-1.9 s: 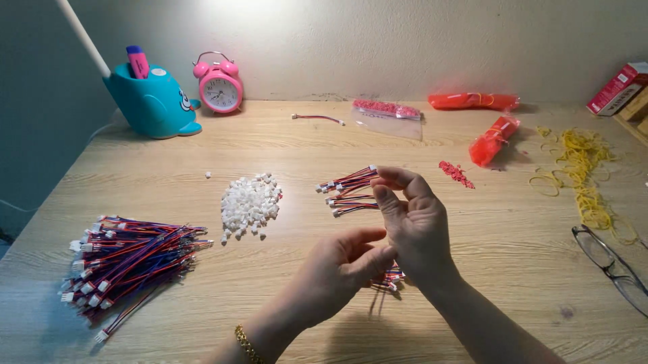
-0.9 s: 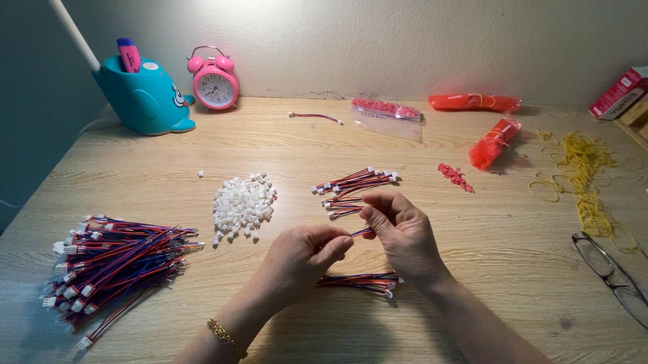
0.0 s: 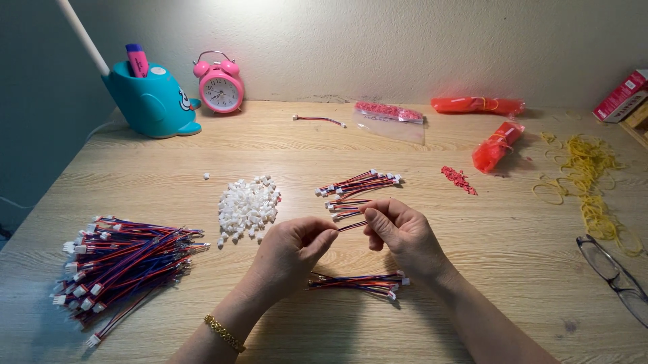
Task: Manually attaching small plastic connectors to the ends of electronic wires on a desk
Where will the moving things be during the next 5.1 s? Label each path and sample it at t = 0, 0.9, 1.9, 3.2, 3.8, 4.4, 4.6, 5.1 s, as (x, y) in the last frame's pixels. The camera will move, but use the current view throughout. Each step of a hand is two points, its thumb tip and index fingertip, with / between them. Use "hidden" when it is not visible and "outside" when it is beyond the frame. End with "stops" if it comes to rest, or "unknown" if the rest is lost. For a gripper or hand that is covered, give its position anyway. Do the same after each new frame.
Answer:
short red, blue and black cable: (351, 226) (346, 230) (355, 221) (339, 222) (338, 231) (347, 228) (347, 229) (342, 232)
left hand: (331, 234)/(338, 232) (335, 229)/(337, 214) (321, 224)/(324, 225) (332, 228)/(335, 231) (333, 230)/(334, 234) (258, 234)/(259, 232) (263, 232)/(264, 227) (307, 235)/(308, 231)
right hand: (367, 210)/(361, 210) (365, 235)/(358, 215) (378, 231)/(375, 207) (346, 222)/(343, 226) (340, 230)/(338, 230) (349, 226)/(346, 228) (351, 226)/(348, 228) (344, 230)/(342, 232)

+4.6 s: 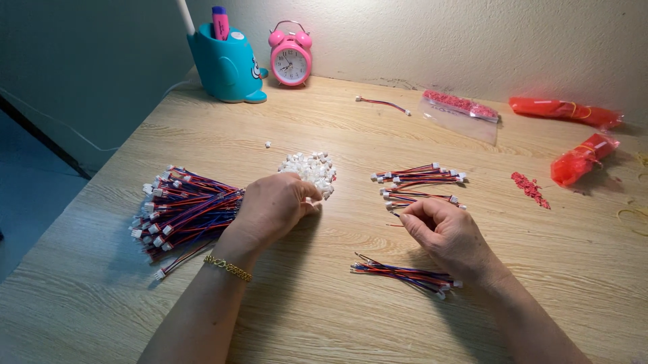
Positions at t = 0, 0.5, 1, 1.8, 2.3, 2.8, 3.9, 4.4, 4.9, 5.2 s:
short red, blue and black cable: (401, 218) (396, 221) (388, 224) (386, 224) (386, 226) (386, 228) (384, 230) (380, 216) stops
left hand: (316, 207)/(318, 202) (361, 217)/(362, 213) (376, 219)/(381, 215) (372, 219)/(377, 216) (374, 219)/(379, 216) (379, 224)/(382, 220) (381, 227)/(382, 222) (373, 211)/(374, 214) stops
right hand: (406, 217)/(402, 218) (398, 219)/(395, 220) (393, 223)/(391, 223) (391, 225)/(390, 229) (390, 225)/(390, 229) (390, 225)/(393, 231) (388, 226)/(390, 232) (384, 226)/(382, 226) (386, 221)/(394, 226) (388, 220)/(397, 226)

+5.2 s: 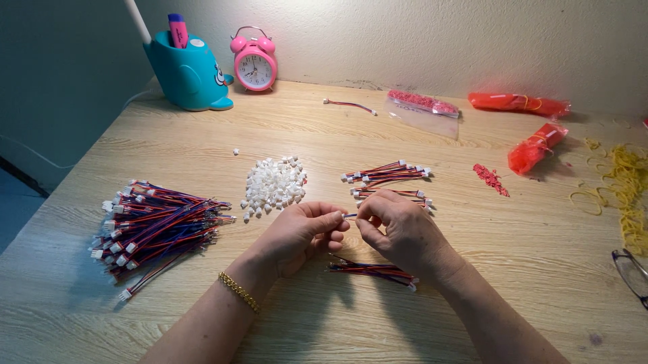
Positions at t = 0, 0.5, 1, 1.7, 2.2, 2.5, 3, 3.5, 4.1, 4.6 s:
short red, blue and black cable: (352, 215) (352, 217) (352, 216) (361, 204) (375, 208) stops
short red, blue and black cable: hidden hidden hidden hidden hidden (393, 268) (388, 266) (384, 250) (386, 239) (374, 230)
small bunch of short cables: (373, 270) (373, 270) (373, 270) (373, 270) (373, 270) (387, 279) (382, 298) (379, 297) (369, 293) (369, 293)
left hand: (342, 213)/(346, 215) (341, 214)/(346, 215) (345, 213)/(349, 213) (340, 202)/(340, 198) (364, 243)/(368, 229) (369, 270)/(361, 261) (370, 290)/(368, 258) (397, 270)/(389, 230) (352, 234)/(357, 241) (342, 227)/(346, 229)
right hand: (357, 220)/(366, 225) (357, 220)/(364, 225) (353, 220)/(361, 224) (362, 205)/(360, 201) (414, 257)/(412, 258) (415, 262)/(414, 267) (415, 271)/(418, 269) (404, 263)/(409, 262) (419, 254)/(416, 246) (393, 234)/(388, 220)

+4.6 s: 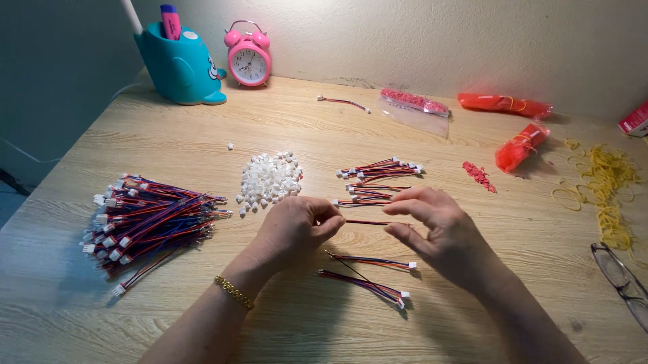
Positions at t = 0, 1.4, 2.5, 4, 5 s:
short red, blue and black cable: (369, 222) (347, 205) (346, 210) (345, 211) (346, 217)
left hand: (338, 220)/(341, 222) (340, 204)/(343, 210) (336, 209)/(340, 210) (328, 198)/(331, 203) (337, 205)/(339, 210)
right hand: (387, 226)/(383, 212) (351, 204)/(352, 209) (349, 214)/(348, 217) (349, 212)/(345, 215) (349, 215)/(351, 221)

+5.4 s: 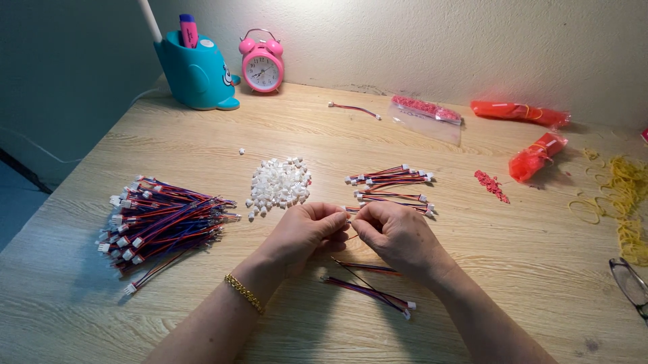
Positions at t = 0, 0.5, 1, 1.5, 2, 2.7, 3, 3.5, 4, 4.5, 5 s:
short red, blue and black cable: (353, 224) (355, 222) (348, 216) (350, 211) (350, 211) (352, 212) (353, 212) (352, 213) (352, 213) (355, 214) (389, 230)
left hand: (347, 215)/(347, 217) (352, 217)/(351, 218) (339, 205)/(343, 212) (338, 203)/(339, 202) (338, 204)/(338, 201) (340, 207)/(340, 201) (343, 208)/(342, 202) (343, 209)/(343, 202) (343, 208)/(342, 200) (348, 205)/(343, 201) (368, 270)/(360, 243)
right hand: (354, 223)/(358, 228) (354, 221)/(355, 227) (351, 226)/(348, 228) (353, 223)/(348, 219) (353, 218)/(357, 217) (354, 218)/(358, 219) (356, 218)/(361, 222) (354, 218)/(359, 221) (351, 219)/(358, 222) (356, 215)/(357, 215) (401, 273)/(400, 262)

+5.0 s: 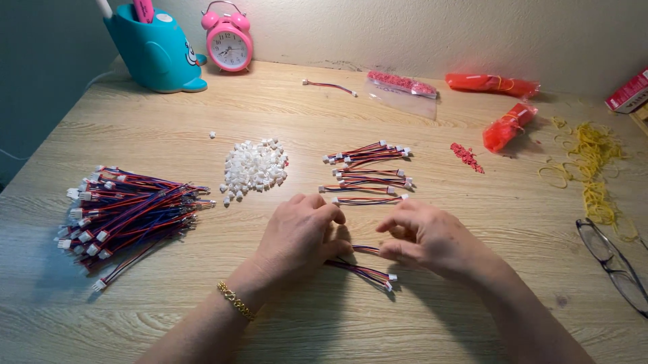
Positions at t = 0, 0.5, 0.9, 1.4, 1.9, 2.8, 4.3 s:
short red, blue and black cable: (364, 249) (369, 249) (351, 222) (351, 208) (351, 205) (327, 218) (330, 205)
small bunch of short cables: (358, 271) (350, 281) (338, 279) stops
left hand: (349, 247)/(339, 221) (330, 266)/(323, 224) (355, 232)/(345, 188) (350, 213)/(340, 231) (335, 210)/(338, 213) (328, 216)/(327, 220) (329, 209)/(326, 210)
right hand: (381, 247)/(380, 237) (393, 249)/(398, 248) (366, 228)/(367, 198) (351, 226)/(355, 202) (364, 208)/(367, 193) (340, 214)/(339, 204) (342, 206)/(344, 212)

